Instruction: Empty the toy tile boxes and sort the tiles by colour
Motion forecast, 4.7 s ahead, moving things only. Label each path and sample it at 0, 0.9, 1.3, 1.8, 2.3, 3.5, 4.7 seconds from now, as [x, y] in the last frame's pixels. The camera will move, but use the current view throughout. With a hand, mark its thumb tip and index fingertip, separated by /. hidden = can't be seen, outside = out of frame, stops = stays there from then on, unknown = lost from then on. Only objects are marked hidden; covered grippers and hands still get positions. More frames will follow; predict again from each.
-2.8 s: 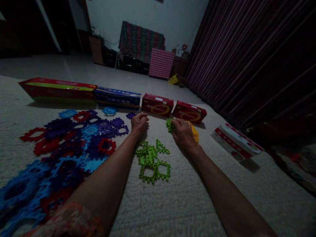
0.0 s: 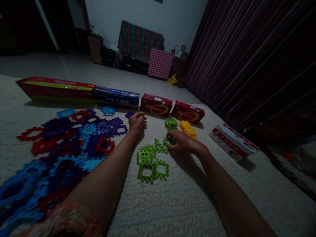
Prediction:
green square tile: [171, 140] [171, 126] [170, 124] [170, 124] [170, 124] [170, 124] hidden
green square tile: [148, 151] [148, 151] [148, 151] [143, 153] [145, 150] [159, 139] [173, 129]
right hand: [170, 146]/[167, 137] [175, 133]/[170, 121] [164, 139]/[158, 134] [150, 148]/[149, 148] [153, 141]/[152, 143] [160, 143]/[156, 136] [169, 137]/[161, 128]

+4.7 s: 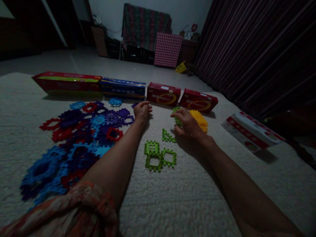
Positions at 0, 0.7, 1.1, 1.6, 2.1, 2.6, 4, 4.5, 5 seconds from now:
green square frame tile: [168, 157] [170, 160] [175, 147] [184, 142] [183, 122] stops
green square grid tile: [152, 147] [152, 147] [152, 147] [152, 147] [152, 147] [152, 147] [151, 149] [153, 150] [170, 134]
left hand: [148, 106]/[149, 103] [152, 119]/[156, 115] [152, 121]/[157, 117] [152, 120]/[157, 117] [152, 120]/[157, 117] [152, 120]/[156, 117] [146, 116]/[146, 110] stops
right hand: [177, 127]/[168, 118] [169, 166]/[162, 157] [181, 142]/[174, 143] [183, 147]/[179, 136] [184, 128]/[180, 116] [183, 127]/[181, 116] [156, 139]/[155, 142] [160, 141]/[157, 142] [174, 125]/[171, 123]

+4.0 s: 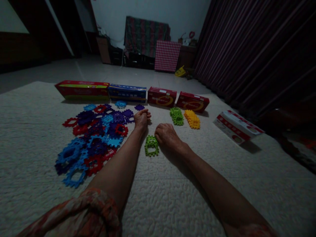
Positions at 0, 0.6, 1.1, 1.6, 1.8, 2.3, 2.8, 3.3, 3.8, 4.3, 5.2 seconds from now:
green square grid tile: [152, 141] [153, 140] [166, 127] [169, 130] [170, 130] [179, 119] stops
green square frame tile: [152, 150] [152, 150] [152, 150] [152, 150] [152, 150] [152, 150] [152, 150] [152, 150] [154, 149] [160, 138] [160, 142]
right hand: [156, 134]/[155, 136] [159, 135]/[157, 136] [170, 121]/[168, 120] [170, 133]/[168, 128] [168, 134]/[168, 129] [179, 124]/[177, 113] [181, 126]/[177, 115] [169, 129]/[165, 128] [158, 156]/[150, 145] [165, 136]/[166, 142] [161, 147]/[157, 141]

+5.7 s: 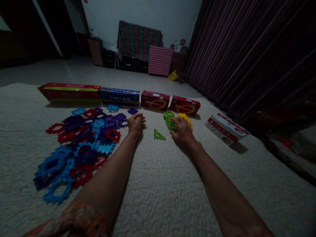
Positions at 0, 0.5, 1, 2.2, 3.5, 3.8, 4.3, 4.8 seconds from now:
green triangle tile: [159, 136] [159, 136] [156, 134] [173, 129] [176, 131] stops
left hand: [142, 119]/[142, 114] [142, 119]/[142, 114] [143, 118]/[142, 114] [143, 119]/[143, 115] [147, 122]/[148, 118] [133, 120]/[137, 115] [86, 115]/[92, 111] [96, 118]/[96, 115]
right hand: [174, 131]/[170, 119] [168, 133]/[162, 128] [156, 137]/[153, 134] [175, 131]/[168, 120] [158, 135]/[156, 136] [160, 138]/[155, 137] [116, 139]/[116, 129] [117, 141]/[112, 138]

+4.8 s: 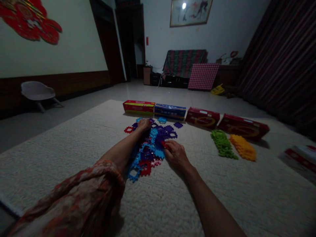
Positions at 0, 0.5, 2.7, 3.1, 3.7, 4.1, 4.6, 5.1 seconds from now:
red tile with round hole: [165, 144] [184, 140] [179, 140] [179, 141] [183, 141] [188, 143] [190, 144] [184, 145]
red frame tile: [149, 124] [163, 124] hidden hidden hidden hidden hidden hidden
red square frame tile: [129, 130] [129, 130] [137, 133] [152, 133] [179, 134] [184, 132] [187, 139] [182, 141]
left hand: [150, 127]/[150, 124] [162, 128]/[166, 126] [135, 137]/[139, 128] unknown
right hand: [166, 149]/[163, 145] [185, 141]/[185, 134] [184, 145]/[184, 141] [186, 144]/[184, 141] [188, 144]/[187, 142] [196, 141]/[196, 137] [199, 141]/[195, 136] [192, 142]/[190, 140]

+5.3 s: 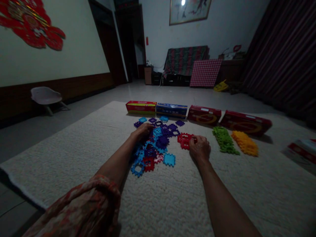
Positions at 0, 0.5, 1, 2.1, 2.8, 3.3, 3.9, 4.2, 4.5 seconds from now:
red lattice tile: [150, 131] [148, 130] [150, 130] [184, 140] [189, 142] stops
light blue solid square tile: [169, 159] [169, 159] [169, 159] [169, 159] [169, 159] [163, 149] [161, 141] [160, 139] hidden
left hand: [148, 131]/[154, 129] [148, 128]/[149, 126] [151, 126]/[153, 122] [180, 136]/[181, 131] [167, 134]/[169, 131] [147, 134]/[148, 131] [147, 135]/[151, 129] [144, 133]/[148, 126] [141, 131]/[143, 123]
right hand: [193, 140]/[191, 137] [193, 140]/[191, 138] [193, 140]/[192, 137] [198, 139]/[195, 135] [198, 138]/[194, 134] [156, 152]/[155, 145] [159, 143]/[155, 139] [163, 141]/[159, 138] [155, 141]/[152, 139]

